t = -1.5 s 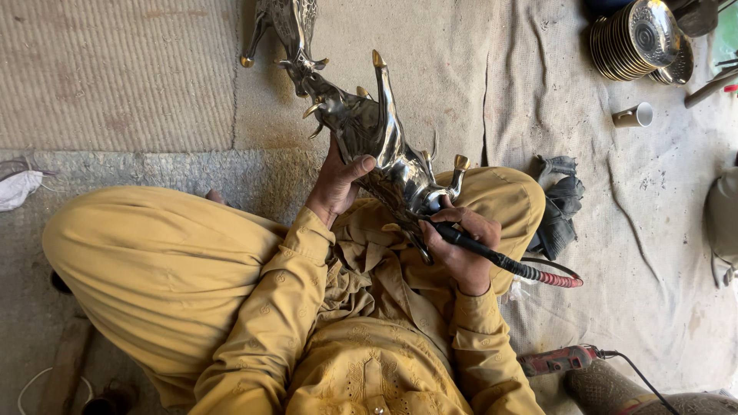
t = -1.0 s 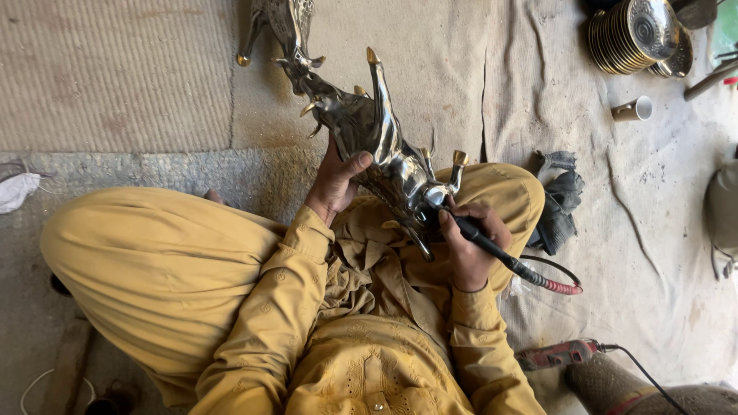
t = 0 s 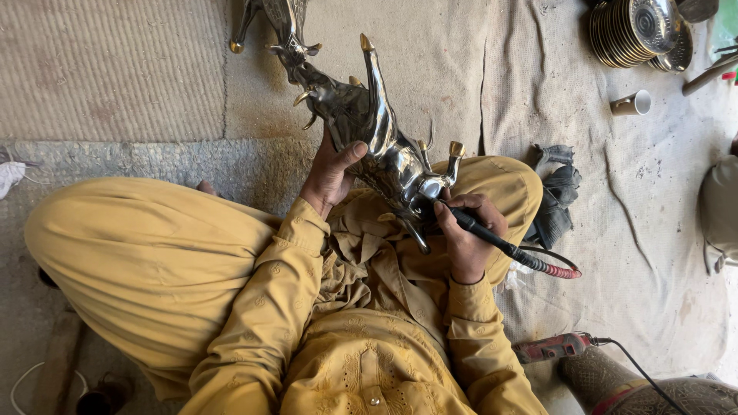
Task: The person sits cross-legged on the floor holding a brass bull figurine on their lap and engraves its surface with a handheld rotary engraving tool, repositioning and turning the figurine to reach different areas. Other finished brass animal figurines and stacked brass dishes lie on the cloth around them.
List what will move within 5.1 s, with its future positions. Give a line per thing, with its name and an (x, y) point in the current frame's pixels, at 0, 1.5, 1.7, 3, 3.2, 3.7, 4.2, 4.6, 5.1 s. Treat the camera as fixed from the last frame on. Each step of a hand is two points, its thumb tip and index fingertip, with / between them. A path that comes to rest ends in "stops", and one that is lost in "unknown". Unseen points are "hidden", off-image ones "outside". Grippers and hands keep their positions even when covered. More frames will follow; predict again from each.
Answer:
right hand: (440, 203)/(451, 205) (428, 215)/(438, 211) (435, 203)/(446, 204) (431, 214)/(440, 215) (430, 216)/(440, 215) (444, 199)/(454, 200) (436, 202)/(448, 201) (439, 205)/(449, 206) (434, 209)/(444, 209)

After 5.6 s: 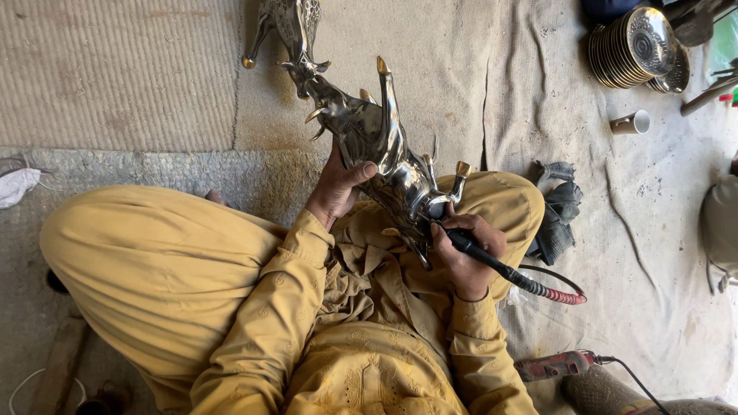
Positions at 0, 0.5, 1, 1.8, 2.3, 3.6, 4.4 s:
right hand: (437, 223)/(446, 227) (438, 226)/(446, 230) (439, 221)/(448, 222) (436, 211)/(446, 211) (434, 214)/(446, 212) (431, 220)/(440, 220) (427, 223)/(435, 226)

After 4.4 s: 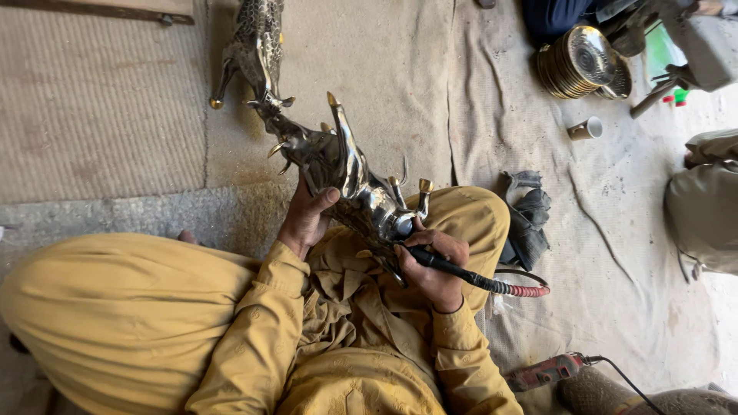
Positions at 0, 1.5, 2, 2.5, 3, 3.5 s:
shiny brass bull figurine: (344, 189) (365, 210) (363, 216) (372, 220) stops
black rotary engraving handpiece: (452, 269) (485, 262) (470, 259) (460, 243) (458, 239) (454, 245)
left hand: (333, 194)/(324, 145) (322, 166)/(352, 155) (322, 173)/(345, 166) (341, 178)/(359, 164) stops
right hand: (401, 244)/(409, 245) (439, 229)/(452, 227) (413, 228)/(425, 223) (408, 208)/(420, 212) (407, 206)/(417, 208) (398, 215)/(411, 217)

